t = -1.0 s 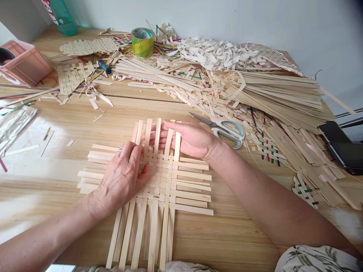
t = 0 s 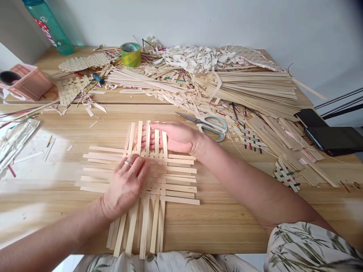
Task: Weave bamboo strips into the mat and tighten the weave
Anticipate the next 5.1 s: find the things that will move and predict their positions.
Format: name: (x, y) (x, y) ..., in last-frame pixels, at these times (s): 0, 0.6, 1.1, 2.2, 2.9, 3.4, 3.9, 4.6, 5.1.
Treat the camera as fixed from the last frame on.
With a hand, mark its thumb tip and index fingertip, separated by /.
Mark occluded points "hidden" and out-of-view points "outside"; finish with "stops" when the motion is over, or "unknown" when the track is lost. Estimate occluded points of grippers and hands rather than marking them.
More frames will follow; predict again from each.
woven bamboo strip mat: (145, 177) (145, 176) (145, 176) (144, 175) (144, 175) (143, 174) (145, 173) (151, 168) (151, 169)
left hand: (143, 167)/(151, 165) (144, 165)/(149, 168) (143, 165)/(150, 162) (144, 167)/(158, 158) (146, 165)/(159, 156) (144, 164)/(161, 156) (138, 158)/(151, 150) (125, 144)/(127, 147) (127, 148)/(125, 153)
right hand: (148, 127)/(137, 132) (149, 129)/(138, 134) (151, 131)/(139, 136) (170, 145)/(165, 145) (173, 156)/(172, 162) (178, 148)/(173, 153) (156, 171)/(149, 157) (140, 173)/(139, 153) (139, 165)/(145, 148)

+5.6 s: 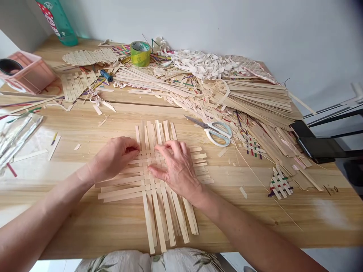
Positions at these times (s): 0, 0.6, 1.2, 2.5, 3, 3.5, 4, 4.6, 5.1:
left hand: (139, 152)/(138, 158) (136, 156)/(136, 160) (136, 153)/(136, 157) (137, 151)/(134, 157) (137, 153)/(132, 158) (137, 153)/(132, 158) (138, 153)/(132, 158) (147, 162)/(151, 163) (150, 166)/(158, 163)
right hand: (148, 166)/(154, 149) (146, 168)/(155, 150) (147, 166)/(158, 149) (150, 164)/(154, 152) (149, 165)/(154, 153) (149, 165)/(154, 154) (149, 165)/(154, 154) (166, 162)/(164, 152) (164, 159)/(176, 149)

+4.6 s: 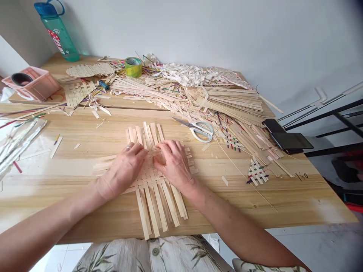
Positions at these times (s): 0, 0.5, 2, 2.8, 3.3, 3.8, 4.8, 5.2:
woven bamboo strip mat: (151, 166) (151, 163) (152, 165) (153, 158) (153, 158) (153, 160) stops
left hand: (140, 156)/(144, 158) (142, 161)/(151, 159) (136, 147)/(147, 138) (130, 140)/(136, 141) (134, 142)/(136, 141) (133, 139)/(131, 144) (133, 143)/(131, 149) (132, 143)/(130, 148)
right hand: (157, 157)/(155, 148) (155, 155)/(166, 145) (148, 171)/(154, 154) (156, 152)/(152, 143) (152, 152)/(147, 141) (151, 154)/(140, 141) stops

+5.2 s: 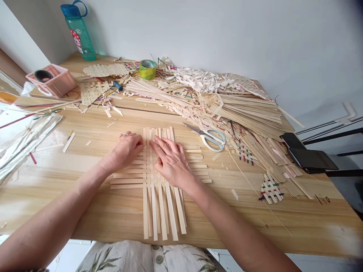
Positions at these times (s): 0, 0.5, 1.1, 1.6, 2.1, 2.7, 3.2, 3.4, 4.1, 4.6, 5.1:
left hand: (141, 144)/(139, 150) (143, 146)/(148, 148) (152, 155)/(158, 150) (153, 150)/(149, 146) (152, 150)/(149, 146) (151, 147)/(145, 149) (151, 147)/(146, 150) (151, 148)/(146, 151) (157, 154)/(163, 150) (157, 151)/(161, 150) (158, 150)/(160, 153)
right hand: (161, 158)/(150, 142) (164, 152)/(157, 138) (178, 151)/(169, 142) (160, 156)/(166, 146) (159, 156)/(168, 146) (162, 153)/(174, 147) (163, 151)/(176, 149) (163, 152)/(175, 149) (161, 154)/(168, 149) (164, 154)/(164, 150) (163, 154)/(164, 152)

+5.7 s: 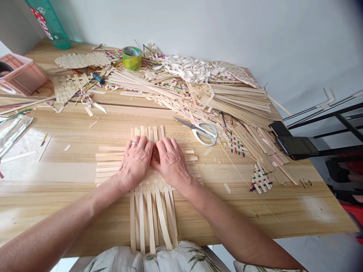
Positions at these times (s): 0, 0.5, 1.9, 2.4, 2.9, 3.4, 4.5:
woven bamboo strip mat: (150, 168) (149, 167) (150, 170) (145, 168) (144, 160) (139, 159) (142, 170)
left hand: (149, 150)/(150, 154) (137, 151)/(141, 142) (128, 149)/(129, 154) (129, 147)/(134, 148) (136, 144)/(145, 144) (134, 140)/(140, 141) (116, 175)/(113, 181)
right hand: (153, 152)/(154, 152) (159, 152)/(152, 153) (154, 155)/(140, 148) (148, 156)/(138, 147) unknown

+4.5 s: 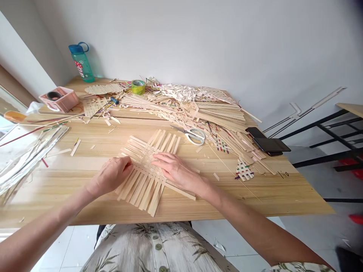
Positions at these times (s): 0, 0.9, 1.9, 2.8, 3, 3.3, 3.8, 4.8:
woven bamboo strip mat: (150, 161) (155, 166) (154, 171) (152, 173) (153, 173) (152, 172) (154, 171) (154, 170)
left hand: (130, 165)/(127, 170) (137, 177)/(130, 189) (145, 164)/(144, 169) (156, 164)/(161, 162) (160, 167)/(161, 164) (159, 166)/(161, 158) (158, 165)/(161, 154) (160, 162)/(164, 154)
right hand: (162, 169)/(150, 165) (148, 173)/(141, 164) (170, 172)/(167, 171) (173, 154)/(170, 156) (172, 153)/(170, 156) (171, 154)/(170, 157) (171, 154)/(174, 160) (172, 159)/(168, 155)

